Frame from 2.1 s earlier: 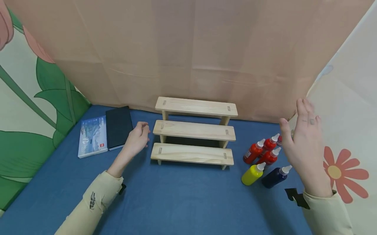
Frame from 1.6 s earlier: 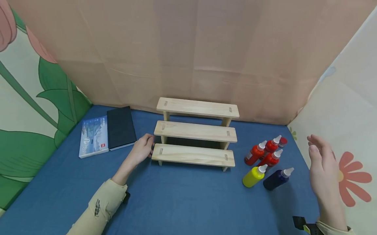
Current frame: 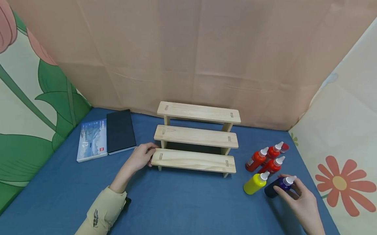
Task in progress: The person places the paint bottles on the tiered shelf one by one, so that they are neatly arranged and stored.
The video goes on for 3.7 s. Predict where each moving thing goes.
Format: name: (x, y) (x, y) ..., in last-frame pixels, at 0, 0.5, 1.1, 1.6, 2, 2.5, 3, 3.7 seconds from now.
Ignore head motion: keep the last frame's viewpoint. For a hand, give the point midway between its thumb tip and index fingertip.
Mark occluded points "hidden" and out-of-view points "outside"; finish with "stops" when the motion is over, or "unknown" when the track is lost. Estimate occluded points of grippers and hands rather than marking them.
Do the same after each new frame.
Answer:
dark blue paint bottle: (279, 186) (279, 186) (283, 183) (290, 171) (283, 152) (271, 130) (261, 113) (242, 102)
right hand: (276, 180) (277, 180) (283, 176) (292, 163) (286, 143) (272, 120) (259, 104) (240, 94)

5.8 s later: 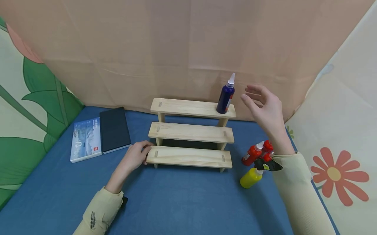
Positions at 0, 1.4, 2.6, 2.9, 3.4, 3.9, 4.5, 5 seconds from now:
yellow paint bottle: (251, 178) (251, 178) (252, 178) (252, 178) (252, 177) (251, 177) (253, 171) (250, 164)
right hand: (241, 91) (265, 151) (247, 171) (249, 172) (249, 173) (249, 172) (251, 165) (248, 159)

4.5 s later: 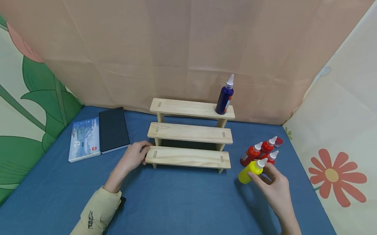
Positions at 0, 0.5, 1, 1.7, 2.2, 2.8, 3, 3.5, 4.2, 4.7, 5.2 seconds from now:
yellow paint bottle: (251, 172) (249, 165) (246, 157) (244, 149) (238, 139) (226, 125) (220, 120) (210, 107) (201, 98) (198, 97) (197, 96)
right hand: (249, 166) (247, 159) (243, 151) (242, 144) (237, 134) (224, 119) (219, 114) (208, 100) (197, 91) (194, 90) (194, 90)

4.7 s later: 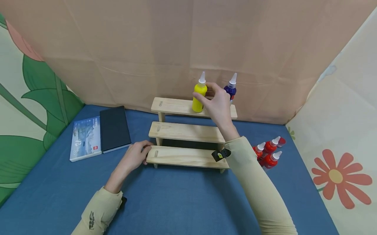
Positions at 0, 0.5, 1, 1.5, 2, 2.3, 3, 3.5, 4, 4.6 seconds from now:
right hand: (195, 89) (196, 89) (210, 96) (234, 108) (253, 117) (261, 124) (275, 139) (275, 152) (271, 159) (269, 161)

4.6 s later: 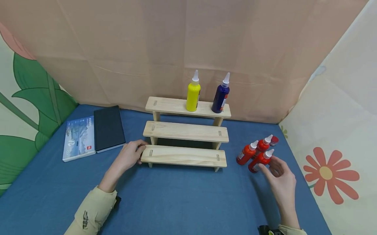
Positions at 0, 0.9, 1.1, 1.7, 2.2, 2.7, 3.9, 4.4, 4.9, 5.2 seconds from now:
red paint bottle: (260, 162) (259, 161) (259, 162) (260, 162) (261, 163) (257, 160) (240, 144) (227, 132) (211, 120) (200, 113)
right hand: (262, 159) (260, 158) (260, 158) (260, 158) (261, 158) (258, 155) (242, 137) (228, 126) (211, 114) (200, 106)

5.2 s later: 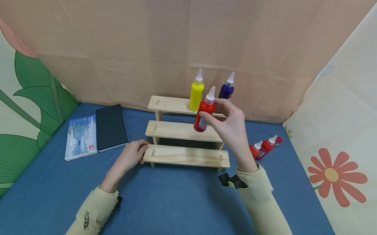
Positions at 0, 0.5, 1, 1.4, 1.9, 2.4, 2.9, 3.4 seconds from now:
red paint bottle: (204, 114) (188, 106) (178, 99) (172, 94) (169, 91) (166, 92) stops
right hand: (204, 106) (186, 98) (175, 91) (168, 86) (165, 83) (161, 84) (161, 85) (163, 83)

